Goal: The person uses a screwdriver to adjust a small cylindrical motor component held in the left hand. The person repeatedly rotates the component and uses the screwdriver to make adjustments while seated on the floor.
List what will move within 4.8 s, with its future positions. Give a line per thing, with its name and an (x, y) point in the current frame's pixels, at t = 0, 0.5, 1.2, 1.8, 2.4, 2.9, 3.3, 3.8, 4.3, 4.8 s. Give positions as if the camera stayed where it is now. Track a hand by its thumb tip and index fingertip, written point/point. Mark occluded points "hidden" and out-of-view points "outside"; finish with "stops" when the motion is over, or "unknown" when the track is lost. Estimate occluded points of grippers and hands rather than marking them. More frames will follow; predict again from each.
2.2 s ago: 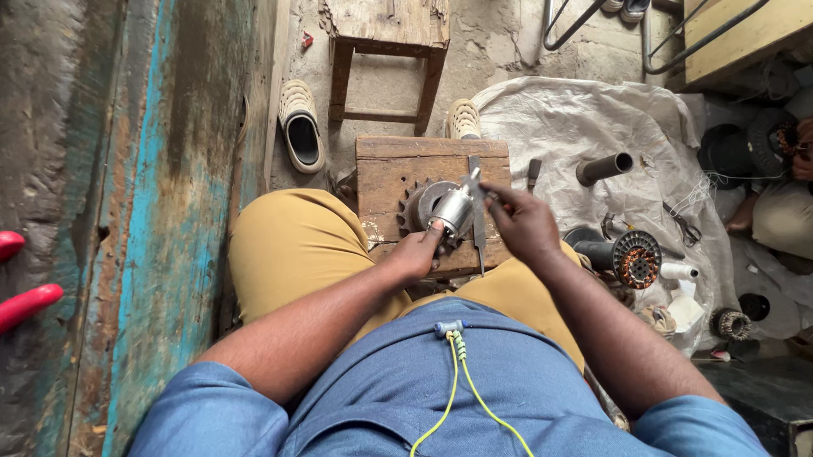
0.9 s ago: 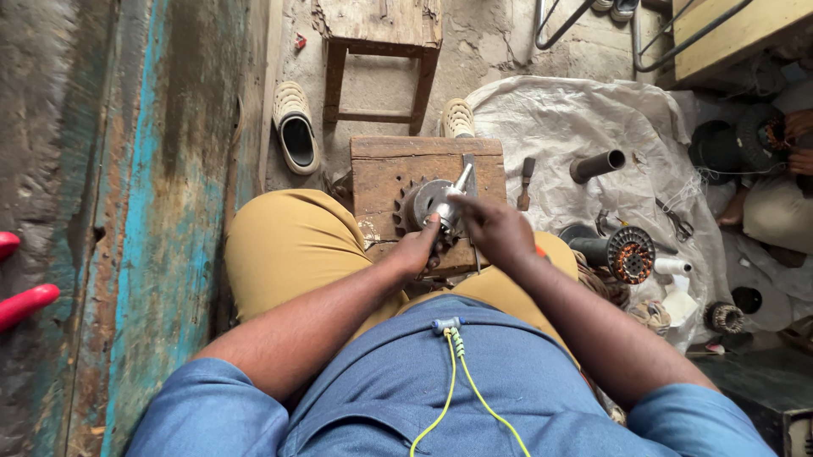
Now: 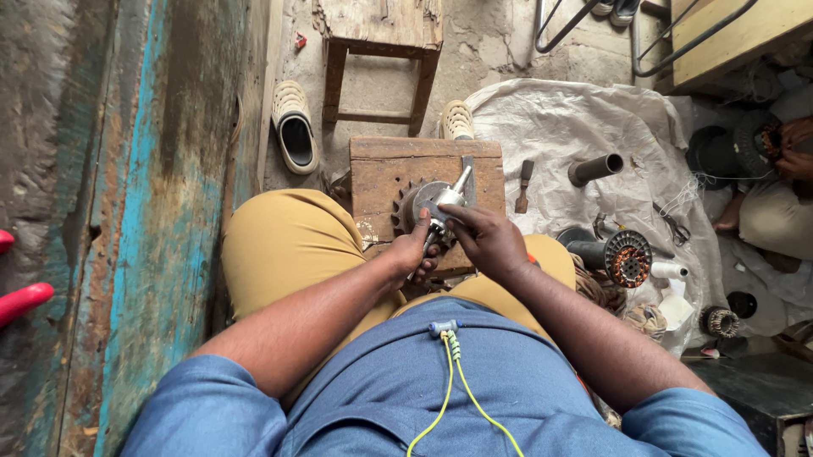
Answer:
orange and black utility knife: hidden (470, 195) (452, 212) (465, 195) (470, 195) (449, 213) (462, 195) stops
left hand: (423, 208)/(428, 253) (421, 209)/(428, 254) (422, 212)/(434, 258) (426, 213)/(436, 257) (431, 217)/(441, 256) (425, 225)/(441, 254) (428, 232)/(441, 254) (432, 238)/(435, 256) stops
right hand: (451, 218)/(445, 200) (478, 210)/(476, 191) (464, 222)/(459, 203) (471, 208)/(468, 187) (477, 206)/(472, 190) (457, 217)/(453, 202) (464, 207)/(460, 193) (467, 208)/(463, 187) (468, 217)/(462, 204) (464, 217)/(459, 198)

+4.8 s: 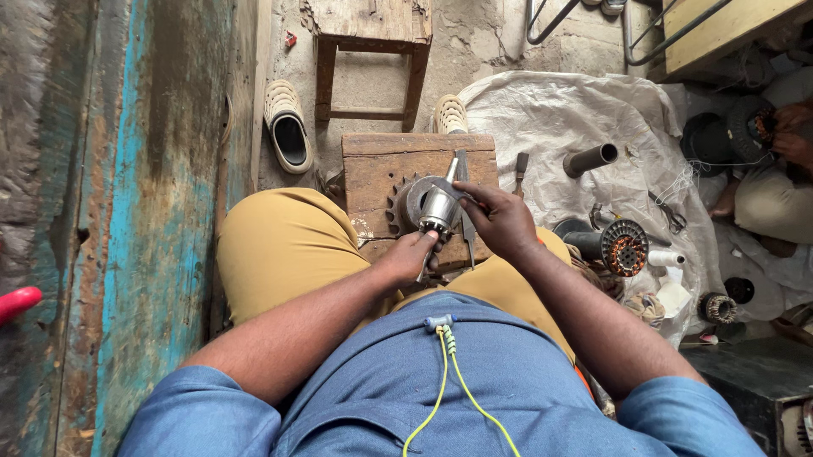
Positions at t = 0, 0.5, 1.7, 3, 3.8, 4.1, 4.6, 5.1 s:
silver cylindrical motor rotor with shaft: (438, 209) (437, 210) (454, 225) (454, 225) (454, 225) (454, 225) (454, 225) (440, 205)
orange and black utility knife: (452, 192) (450, 204) (517, 285) (494, 270) (550, 287) (548, 287) (548, 281) (517, 267)
left hand: (431, 235)/(437, 254) (433, 233)/(439, 254) (477, 270)/(467, 257) (468, 247)/(467, 242) (392, 173)/(417, 184) (380, 164)/(420, 185) (417, 192)/(414, 189) (415, 204)/(417, 233)
right hand: (457, 210)/(452, 191) (456, 220)/(450, 201) (508, 257)/(515, 213) (494, 279)/(499, 222) (546, 261)/(550, 219) (542, 259)/(542, 221) (545, 254)/(538, 223) (527, 239)/(516, 229)

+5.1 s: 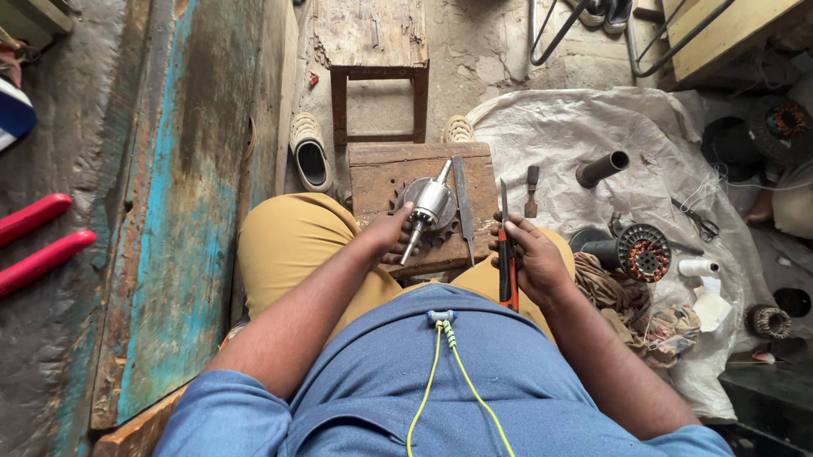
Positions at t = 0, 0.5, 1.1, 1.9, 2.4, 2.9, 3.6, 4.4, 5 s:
orange and black utility knife: (504, 254) (482, 218) (440, 188) (438, 190) (435, 187) (448, 187) (428, 197) (434, 188) (428, 199)
left hand: (409, 204)/(415, 232) (408, 211)/(424, 240) stops
right hand: (511, 226)/(502, 219) (476, 217)/(474, 189) (447, 201)/(443, 182) (441, 205)/(436, 192) (439, 202)/(434, 188) (457, 201)/(451, 187) (440, 210)/(431, 194) (440, 204)/(434, 189) (434, 208)/(427, 191)

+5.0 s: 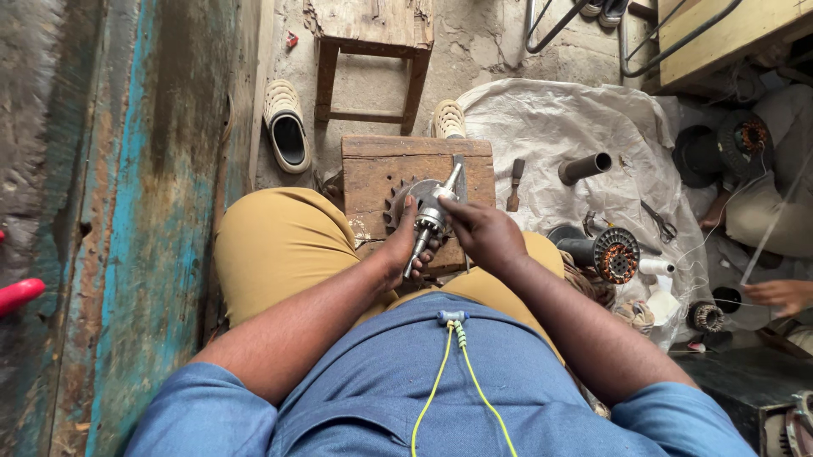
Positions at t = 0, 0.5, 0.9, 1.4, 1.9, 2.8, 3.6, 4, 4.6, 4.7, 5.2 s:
orange and black utility knife: (438, 203) (434, 210) (449, 195) (444, 198) (443, 198) (457, 186) (439, 197) (447, 192) (441, 200) (439, 199) (437, 206)
right hand: (444, 213)/(437, 194) (446, 222)/(437, 201) (452, 210)/(444, 190) (453, 215)/(442, 198) (451, 215)/(442, 196) (466, 201)/(461, 182) (449, 211)/(438, 191) (451, 208)/(445, 189) (449, 214)/(439, 193) (449, 219)/(439, 199) (446, 220)/(435, 205)

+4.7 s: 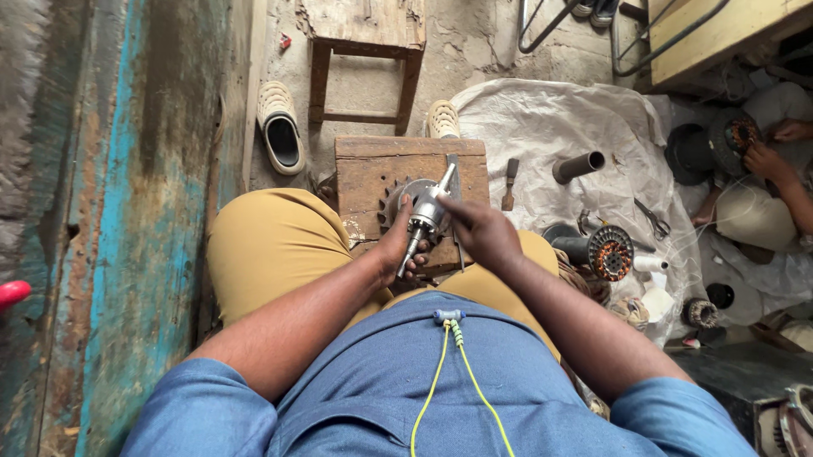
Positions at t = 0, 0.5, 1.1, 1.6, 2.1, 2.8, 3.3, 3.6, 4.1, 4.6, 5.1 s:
right hand: (447, 220)/(437, 201) (443, 221)/(433, 206) (460, 211)/(458, 189) (454, 214)/(449, 194) (449, 210)/(444, 192) (448, 208)/(439, 192) (445, 205)/(438, 191) (448, 208)/(439, 190) (446, 211)/(436, 197) stops

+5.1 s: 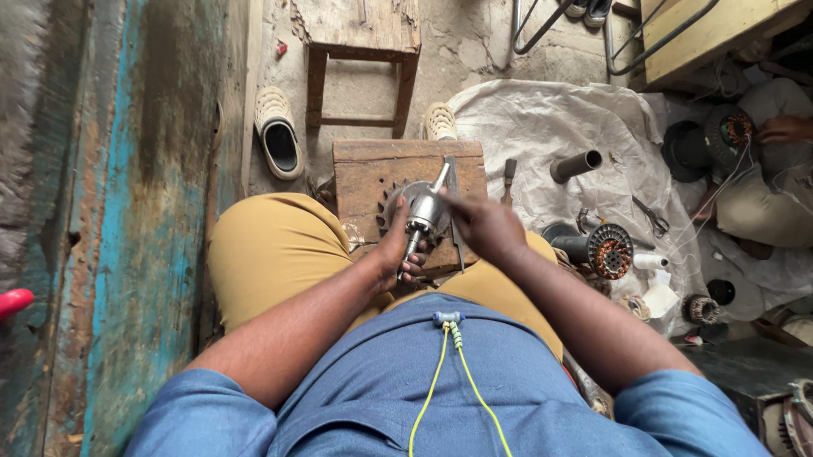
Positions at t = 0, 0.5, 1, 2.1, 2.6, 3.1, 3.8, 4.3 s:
orange and black utility knife: (441, 198) (438, 197) (434, 195) (436, 195) (437, 201) (424, 214) (421, 212) (425, 205)
right hand: (444, 210)/(436, 196) (448, 218)/(441, 202) (439, 207)/(429, 190) (445, 216)/(438, 195) (443, 215)/(434, 199) (440, 228)/(430, 209) (435, 221)/(425, 201) (436, 219)/(427, 198)

